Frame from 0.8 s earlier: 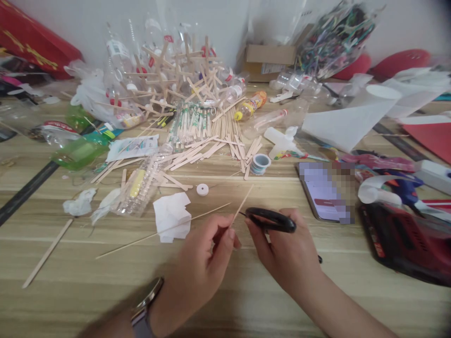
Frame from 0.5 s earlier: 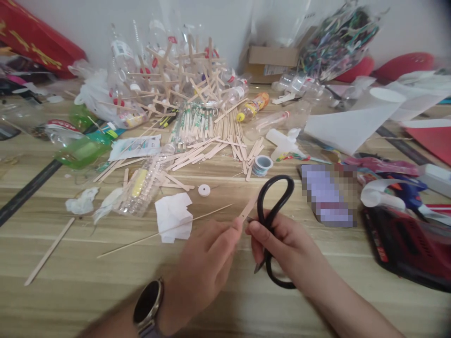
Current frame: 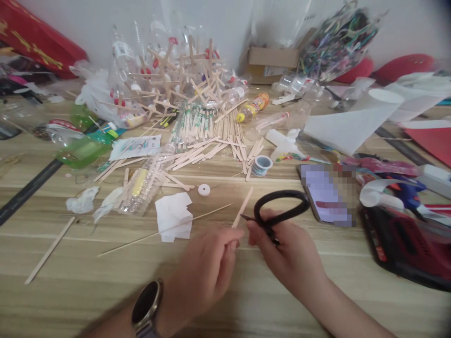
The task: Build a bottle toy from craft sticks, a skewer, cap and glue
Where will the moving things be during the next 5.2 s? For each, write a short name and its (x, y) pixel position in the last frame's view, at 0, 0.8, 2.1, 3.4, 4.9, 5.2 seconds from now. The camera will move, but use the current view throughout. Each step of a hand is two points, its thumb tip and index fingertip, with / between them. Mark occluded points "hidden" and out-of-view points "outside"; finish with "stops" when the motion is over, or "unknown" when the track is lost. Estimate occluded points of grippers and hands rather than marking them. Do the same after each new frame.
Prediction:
black scissors: (271, 218) (269, 226) (256, 250) (262, 227) (260, 204) (260, 204)
flat wooden craft stick: (239, 216) (243, 214) (231, 214) (235, 221) (230, 225) (256, 194)
left hand: (232, 244)/(243, 233) (224, 240)/(248, 212) (231, 217)/(228, 225) (232, 239)/(237, 231) (212, 227)/(227, 221) (202, 212)/(207, 211)
right hand: (250, 220)/(251, 237) (247, 219)/(252, 255) (252, 226)/(242, 227) (240, 227)/(245, 257) (244, 219)/(237, 221) (259, 202)/(254, 206)

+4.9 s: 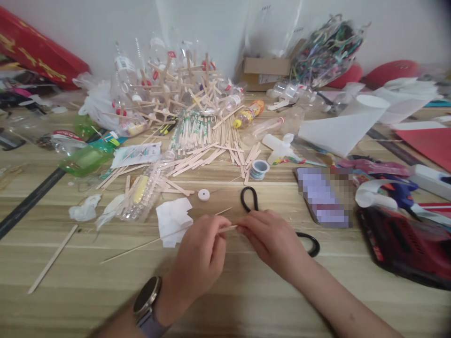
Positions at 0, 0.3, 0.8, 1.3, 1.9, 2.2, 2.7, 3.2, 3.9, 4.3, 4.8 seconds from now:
flat wooden craft stick: (230, 228) (253, 197) (252, 200) (251, 200) (250, 201) (247, 205) (252, 209) (240, 224) (238, 233) (237, 233) (225, 222)
thin bamboo skewer: (166, 237) (164, 237) (169, 246) (170, 256) (169, 258) (167, 262) (169, 263) (167, 261) (169, 260) (168, 259) (158, 257)
left hand: (212, 230)/(227, 225) (202, 216)/(207, 215) (210, 219)/(216, 224) (215, 224)/(221, 226) (217, 226)/(223, 222) (218, 228)/(225, 224) (220, 231)/(230, 235) (224, 229)/(234, 237) (231, 233)/(234, 254) (229, 234)/(233, 253) (218, 224)/(225, 233)
right hand: (243, 222)/(237, 225) (256, 206)/(252, 210) (251, 205)/(248, 209) (252, 206)/(252, 215) (252, 207)/(252, 216) (251, 213)/(249, 217) (253, 218)/(252, 224) (244, 228)/(238, 232) (239, 239)/(239, 246) (239, 239)/(238, 249) (242, 226)/(236, 230)

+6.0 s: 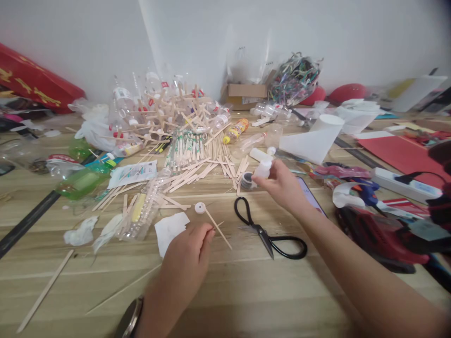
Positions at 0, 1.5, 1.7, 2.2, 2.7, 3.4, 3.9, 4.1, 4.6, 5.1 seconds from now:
flat wooden craft stick: (218, 228) (231, 245) (231, 245) (232, 247) (232, 247) (233, 248) (234, 249) stops
thin bamboo skewer: (154, 269) (167, 280) (167, 279) (166, 279) (164, 279) (164, 281) (169, 279) stops
glue bottle with yellow-green label: (263, 170) (273, 220) (269, 222) (264, 226) (266, 231) (267, 231) (271, 228) (272, 231) stops
left hand: (208, 232)/(214, 240) (221, 246)/(228, 252) (221, 247)/(228, 252) (221, 250)/(229, 256) (221, 251)/(230, 257) (223, 249)/(230, 255) stops
right hand: (253, 176)/(262, 173) (272, 228)/(270, 209) (268, 233)/(265, 213) (262, 242)/(259, 217) (263, 253)/(255, 222) (263, 254)/(256, 223) (268, 250)/(263, 220) (272, 253)/(262, 222) stops

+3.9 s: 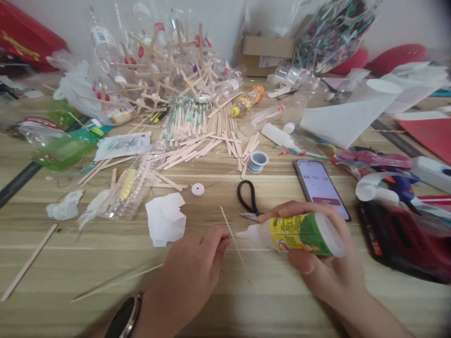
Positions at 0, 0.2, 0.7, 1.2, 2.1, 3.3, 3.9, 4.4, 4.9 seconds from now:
glue bottle with yellow-green label: (296, 233) (296, 236) (297, 237) (297, 238) (299, 237) (297, 238) (304, 238) stops
right hand: (289, 265)/(280, 216) (293, 269)/(278, 218) (295, 272)/(280, 221) (293, 272)/(279, 221) (294, 272)/(282, 220) (287, 267)/(281, 222) (285, 258)/(283, 222) (287, 265)/(283, 222) (290, 271)/(284, 223)

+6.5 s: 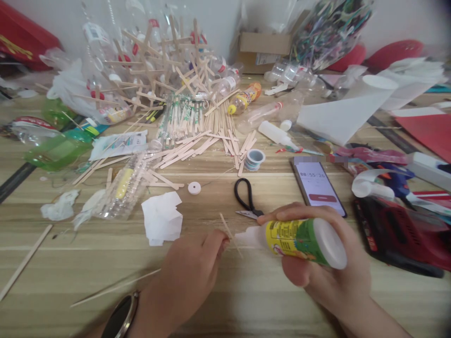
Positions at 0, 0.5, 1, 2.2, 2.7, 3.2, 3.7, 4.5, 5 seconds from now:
glue bottle with yellow-green label: (293, 239) (297, 232) (299, 229) (295, 232) (295, 229) (290, 231) (290, 235) (295, 236) (298, 229)
right hand: (264, 254)/(272, 220) (288, 265)/(281, 215) (284, 250)/(282, 214) (282, 266)/(277, 217) (282, 258)/(279, 213) (277, 262)/(274, 215) (274, 269)/(273, 218) (280, 264)/(278, 217) (283, 252)/(286, 214)

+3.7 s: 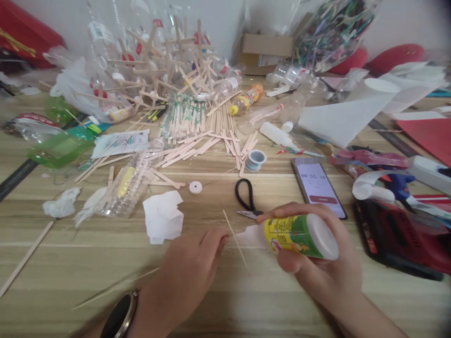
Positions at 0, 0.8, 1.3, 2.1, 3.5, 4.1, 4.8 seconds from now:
glue bottle with yellow-green label: (291, 235) (296, 235) (299, 229) (300, 225) (297, 226) (306, 225) (300, 228)
left hand: (219, 239)/(227, 241) (217, 240)/(225, 242) (214, 241)/(224, 245) (213, 241)/(223, 247) (212, 242)/(224, 247) (210, 243)/(224, 249) (209, 245)/(224, 248)
right hand: (275, 267)/(274, 218) (282, 263)/(280, 217) (285, 250)/(287, 214) (281, 231)/(286, 209) (285, 235)/(288, 210) (290, 232)/(297, 210) (286, 244)/(289, 214)

